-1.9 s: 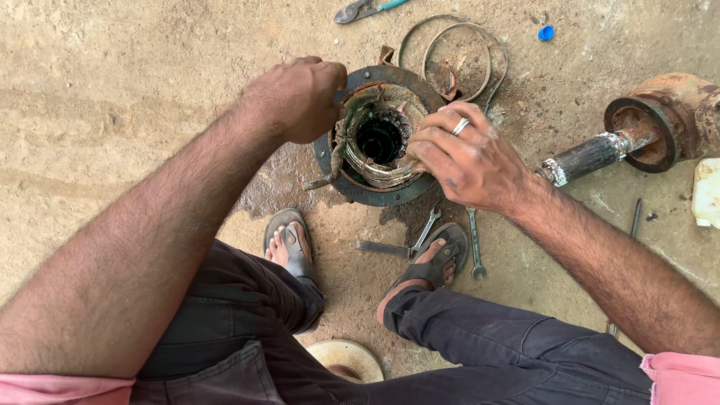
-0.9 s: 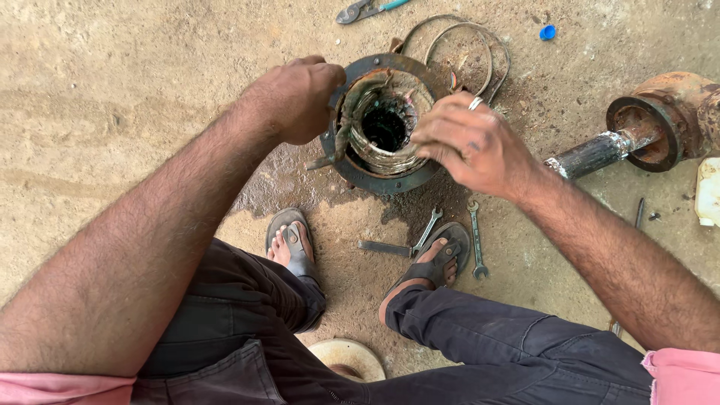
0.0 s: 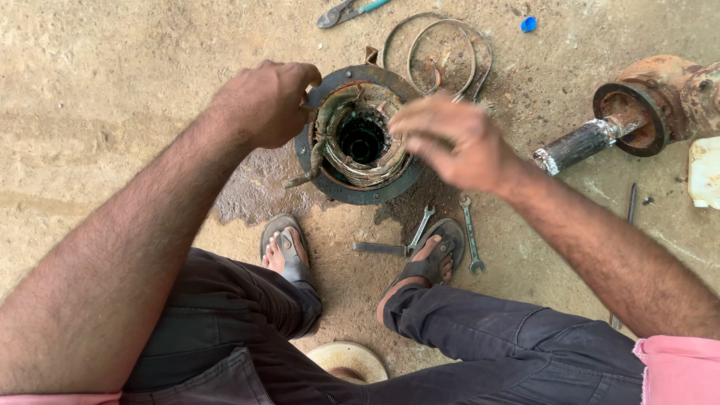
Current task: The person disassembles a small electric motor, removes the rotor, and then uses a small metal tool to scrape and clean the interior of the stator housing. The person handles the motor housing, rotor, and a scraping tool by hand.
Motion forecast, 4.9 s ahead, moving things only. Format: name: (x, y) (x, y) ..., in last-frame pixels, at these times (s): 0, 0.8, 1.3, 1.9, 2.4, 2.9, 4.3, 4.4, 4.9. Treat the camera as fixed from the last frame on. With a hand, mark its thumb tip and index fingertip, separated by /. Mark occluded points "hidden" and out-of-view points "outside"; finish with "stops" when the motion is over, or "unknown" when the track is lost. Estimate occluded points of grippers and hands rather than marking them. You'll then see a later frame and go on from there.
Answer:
left hand: (309, 109)/(311, 87) (313, 113)/(311, 84) (315, 113)/(312, 85) (315, 117)/(311, 88) (315, 118)/(311, 87) (317, 120)/(311, 89) (320, 118)/(313, 89) (319, 118)/(313, 89) (315, 119)/(342, 83)
right hand: (406, 143)/(397, 138) (408, 127)/(415, 122) (417, 123)/(415, 111) (414, 124)/(400, 115) (410, 131)/(399, 121) (405, 119)/(400, 111) (427, 126)/(391, 125) (422, 123)/(392, 119) (422, 113)/(407, 109)

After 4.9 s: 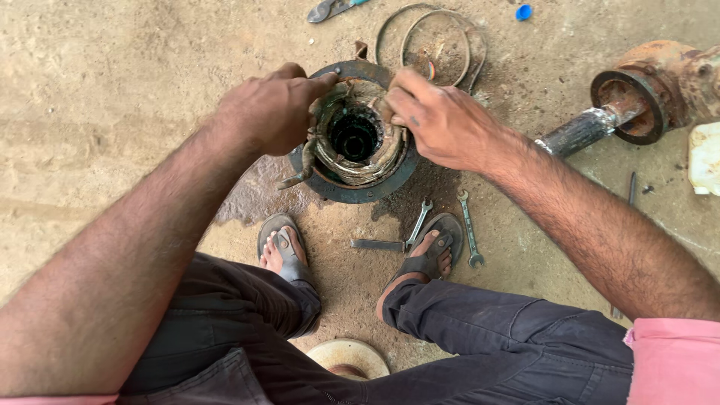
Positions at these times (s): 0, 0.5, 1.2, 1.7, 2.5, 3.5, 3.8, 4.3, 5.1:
left hand: (306, 118)/(333, 80) (298, 113)/(327, 83) (315, 103)/(317, 62) (317, 102)/(315, 94) (320, 105)/(316, 98) (325, 106)/(317, 105) (325, 117)/(312, 106) (323, 118)/(303, 105) (325, 116)/(306, 102)

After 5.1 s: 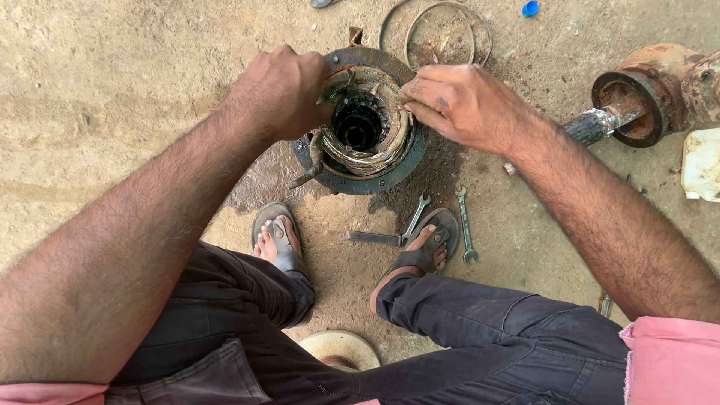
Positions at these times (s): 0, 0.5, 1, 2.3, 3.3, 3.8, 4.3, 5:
left hand: (324, 104)/(305, 89) (325, 108)/(306, 89) (325, 108)/(307, 91) (336, 78)/(351, 54) (393, 117)/(377, 84) (374, 96)/(382, 73) (381, 114)/(374, 87) (371, 107)/(368, 81)
right hand: (408, 114)/(405, 94) (401, 110)/(397, 89) (413, 101)/(404, 92) (387, 144)/(410, 57) (387, 147)/(410, 64) (385, 147)/(409, 59) (381, 149)/(400, 62) (383, 151)/(400, 67)

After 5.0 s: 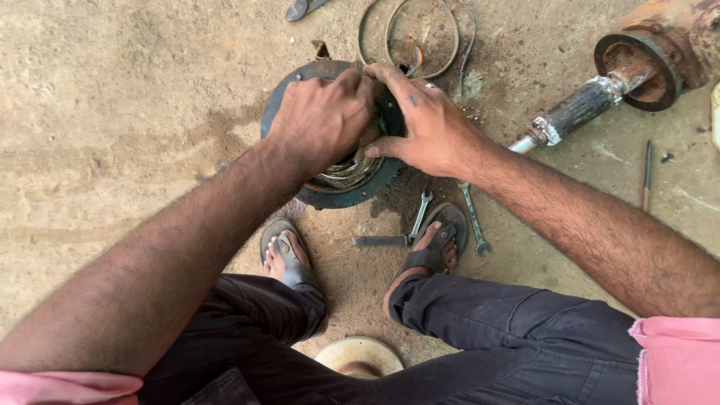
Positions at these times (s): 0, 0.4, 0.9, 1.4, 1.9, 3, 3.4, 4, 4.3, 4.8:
left hand: (353, 112)/(346, 86) (351, 124)/(347, 85) (365, 129)/(348, 87) (373, 130)/(346, 86) (362, 120)/(348, 95) (352, 120)/(356, 104) (362, 124)/(361, 111) (361, 116)/(360, 99) (358, 121)/(358, 98) (361, 128)/(351, 86)

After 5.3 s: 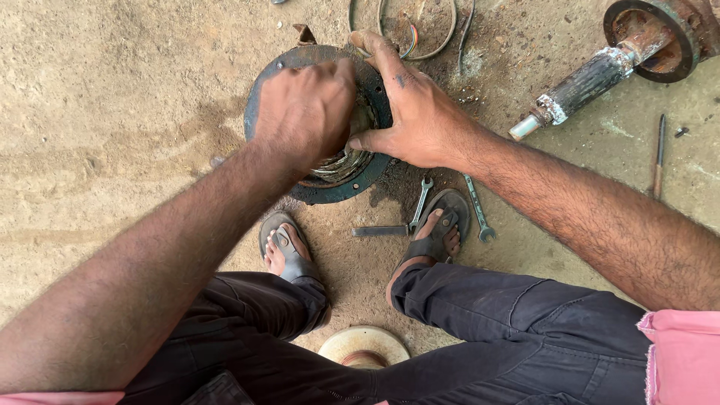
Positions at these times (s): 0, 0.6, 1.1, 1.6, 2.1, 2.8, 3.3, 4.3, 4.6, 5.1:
left hand: (351, 102)/(330, 81) (354, 112)/(331, 81) (359, 120)/(329, 86) (357, 117)/(331, 88) (334, 89)/(330, 71) (352, 110)/(334, 71) (339, 110)/(336, 75) (341, 102)/(354, 90) (344, 97)/(352, 80) (342, 112)/(318, 101)

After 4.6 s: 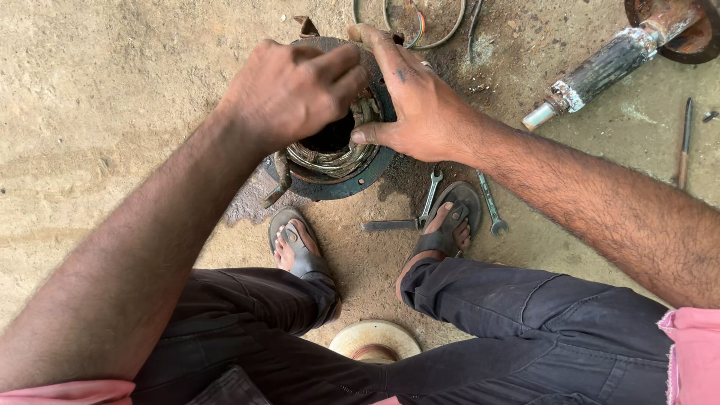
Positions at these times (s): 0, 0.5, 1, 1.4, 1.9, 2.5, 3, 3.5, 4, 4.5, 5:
left hand: (347, 89)/(356, 71) (347, 104)/(322, 94) (356, 106)/(323, 95) (358, 113)/(329, 94) (341, 107)/(332, 93) (336, 95)/(328, 88) (345, 105)/(336, 91) (349, 106)/(338, 87) (348, 104)/(337, 88) (344, 86)/(347, 64) (341, 86)/(347, 53)
right hand: (355, 141)/(363, 25) (354, 140)/(362, 25) (354, 140)/(361, 25) (356, 142)/(363, 29) (353, 137)/(360, 29) (372, 95)/(372, 82) (378, 95)/(384, 83) (379, 99)/(379, 72) (379, 91)/(388, 76) (379, 107)/(377, 67) (381, 74)/(389, 63)

